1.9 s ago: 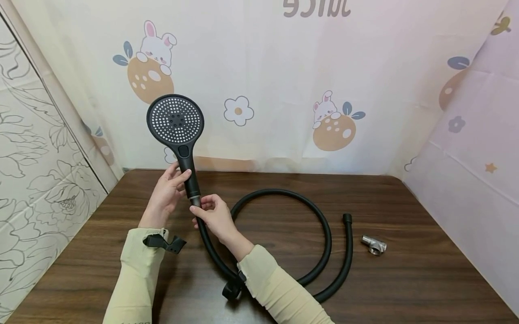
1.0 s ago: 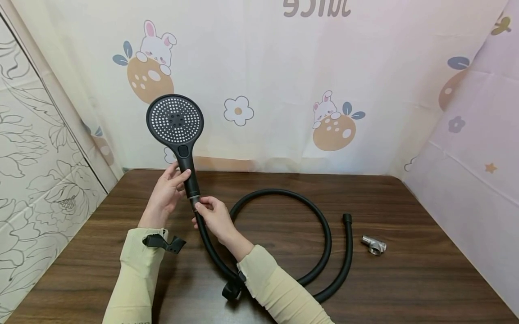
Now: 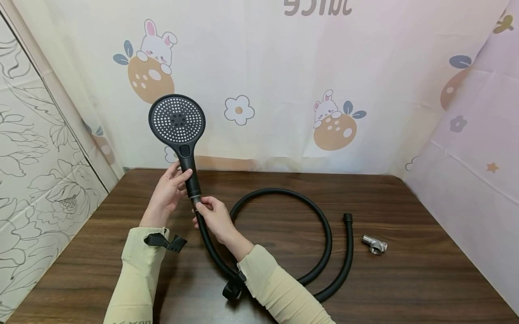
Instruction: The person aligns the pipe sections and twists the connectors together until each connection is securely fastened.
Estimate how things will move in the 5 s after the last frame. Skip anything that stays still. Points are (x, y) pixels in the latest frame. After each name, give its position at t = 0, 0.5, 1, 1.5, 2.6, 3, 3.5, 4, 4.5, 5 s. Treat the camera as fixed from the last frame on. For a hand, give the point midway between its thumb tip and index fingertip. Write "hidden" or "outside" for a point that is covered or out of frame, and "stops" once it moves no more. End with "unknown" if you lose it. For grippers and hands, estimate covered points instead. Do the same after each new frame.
black shower head: (182, 138) (181, 139) (181, 138) (181, 139) (180, 138) (180, 140) (180, 147) (182, 153) (183, 159) (183, 164)
left hand: (196, 164) (196, 164) (196, 164) (196, 164) (194, 163) (195, 165) (193, 169) (193, 174) (196, 178) (193, 183)
right hand: (202, 203) (201, 204) (201, 204) (200, 204) (200, 203) (199, 205) (200, 208) (200, 212) (200, 215) (201, 217)

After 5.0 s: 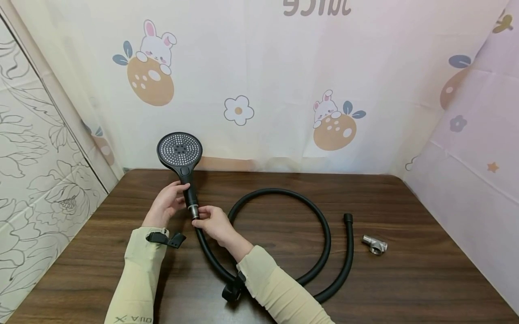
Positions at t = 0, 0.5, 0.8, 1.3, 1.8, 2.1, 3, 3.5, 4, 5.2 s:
black shower head: (182, 164) (182, 167) (182, 170) (181, 175) (181, 179) (181, 181) stops
left hand: (193, 183) (193, 185) (193, 188) (194, 193) (194, 196) (194, 199) (194, 202) (193, 202) (192, 203) (189, 201)
right hand: (200, 217) (200, 218) (200, 220) (200, 224) (202, 226) (202, 227) stops

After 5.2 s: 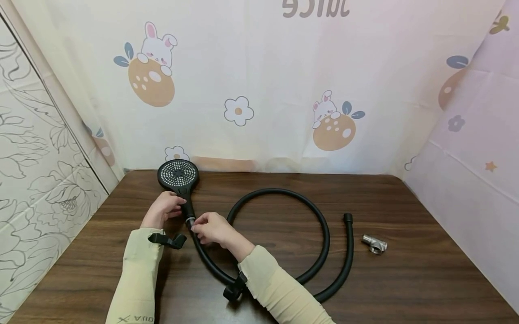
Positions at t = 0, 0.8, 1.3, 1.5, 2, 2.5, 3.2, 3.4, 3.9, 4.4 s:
left hand: (189, 201) (193, 196) (199, 194) (204, 193) (214, 194) (229, 196) (253, 205) (256, 204) (264, 208) (275, 209)
right hand: (199, 228) (213, 214) (235, 206) (243, 203) (261, 199) (279, 198) (306, 198) (315, 197) (337, 200) (356, 203)

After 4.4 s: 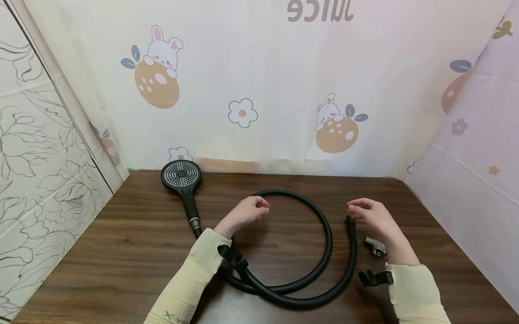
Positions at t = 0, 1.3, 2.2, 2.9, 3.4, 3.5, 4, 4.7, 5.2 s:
chrome angle valve: (375, 247) (375, 247) (377, 246) (374, 243) (376, 243) (377, 243) (377, 237) (382, 226) (383, 222)
left hand: (277, 210) (315, 221) (341, 224) (356, 229) (362, 230) (362, 230) (364, 234) (367, 236) (372, 232)
right hand: (359, 206) (378, 225) (380, 240) (382, 246) (385, 249) (386, 249) (388, 242) (391, 229) (394, 224)

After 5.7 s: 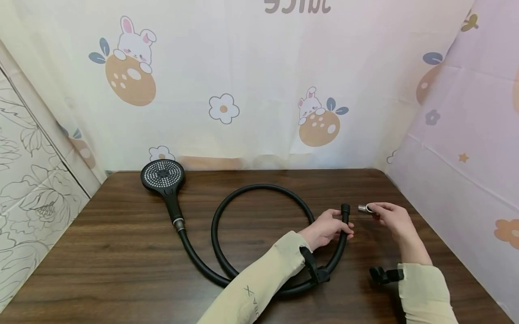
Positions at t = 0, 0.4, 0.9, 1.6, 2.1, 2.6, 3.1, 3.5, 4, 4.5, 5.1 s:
black shower hose: (260, 185) (260, 186) (260, 186) (260, 186) (261, 186) (259, 185) (257, 185) (256, 182) (255, 182) (252, 182) (249, 182)
chrome angle valve: (367, 209) (372, 208) (368, 204) (373, 202) (368, 201) (363, 197) (361, 190) (354, 186) (347, 179) (338, 174) (333, 172)
left hand: (357, 222) (358, 223) (358, 223) (358, 217) (361, 211) (361, 204) (360, 200) (352, 193) (343, 186) (334, 185) (328, 186)
right hand: (378, 205) (384, 205) (382, 207) (383, 201) (379, 201) (376, 195) (374, 189) (367, 184) (359, 179) (351, 174) (345, 172)

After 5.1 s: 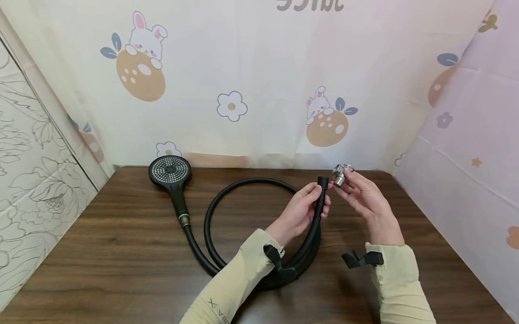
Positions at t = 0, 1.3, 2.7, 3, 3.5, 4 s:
chrome angle valve: (341, 173) (318, 164) stops
left hand: (336, 187) (327, 191) stops
right hand: (354, 173) (331, 162) stops

